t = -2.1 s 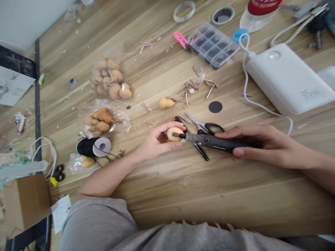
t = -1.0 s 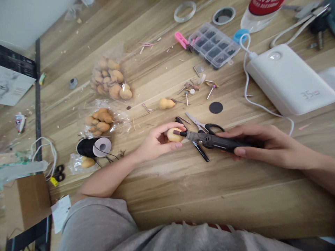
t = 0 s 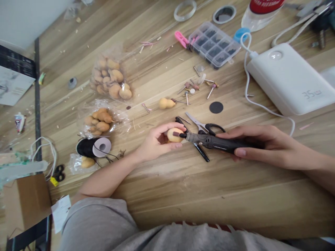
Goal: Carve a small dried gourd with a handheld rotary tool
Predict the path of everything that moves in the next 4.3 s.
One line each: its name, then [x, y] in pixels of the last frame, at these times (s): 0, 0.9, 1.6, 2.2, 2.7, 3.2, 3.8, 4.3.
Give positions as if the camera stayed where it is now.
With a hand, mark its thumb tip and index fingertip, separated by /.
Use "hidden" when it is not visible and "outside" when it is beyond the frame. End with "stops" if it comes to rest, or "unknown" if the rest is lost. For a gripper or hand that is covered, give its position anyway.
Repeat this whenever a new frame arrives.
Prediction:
small tan dried gourd: [175, 135] [175, 135] [171, 134] [166, 135] [169, 127] [164, 131] stops
dark gray handheld rotary tool: [220, 143] [220, 142] [221, 137] [220, 137] [221, 135] [223, 134] [221, 138] [224, 136]
left hand: [183, 147]/[186, 130] [183, 147]/[185, 129] [182, 146]/[174, 128] [181, 147]/[171, 127] [178, 137]/[171, 120] [179, 141]/[162, 127] [179, 140]/[161, 127] [181, 141]/[173, 130]
right hand: [232, 153]/[217, 139] [232, 150]/[216, 137] [233, 148]/[217, 136] [233, 146]/[218, 133] [233, 143]/[218, 132] [235, 142]/[219, 130] [234, 155]/[217, 133] [236, 144]/[215, 133]

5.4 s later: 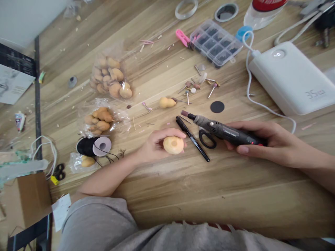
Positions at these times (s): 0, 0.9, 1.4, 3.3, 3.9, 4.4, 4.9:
dark gray handheld rotary tool: [226, 132] [227, 137] [224, 151] [223, 150] [223, 149] [224, 154] [223, 150]
left hand: [180, 156]/[185, 138] [183, 161]/[182, 135] [183, 153]/[179, 137] [181, 153]/[180, 152] stops
right hand: [234, 151]/[218, 133] [236, 155]/[219, 135] [235, 166]/[213, 147] [234, 165]/[212, 146] [234, 165]/[213, 144] [236, 166]/[212, 148] [234, 164]/[212, 146]

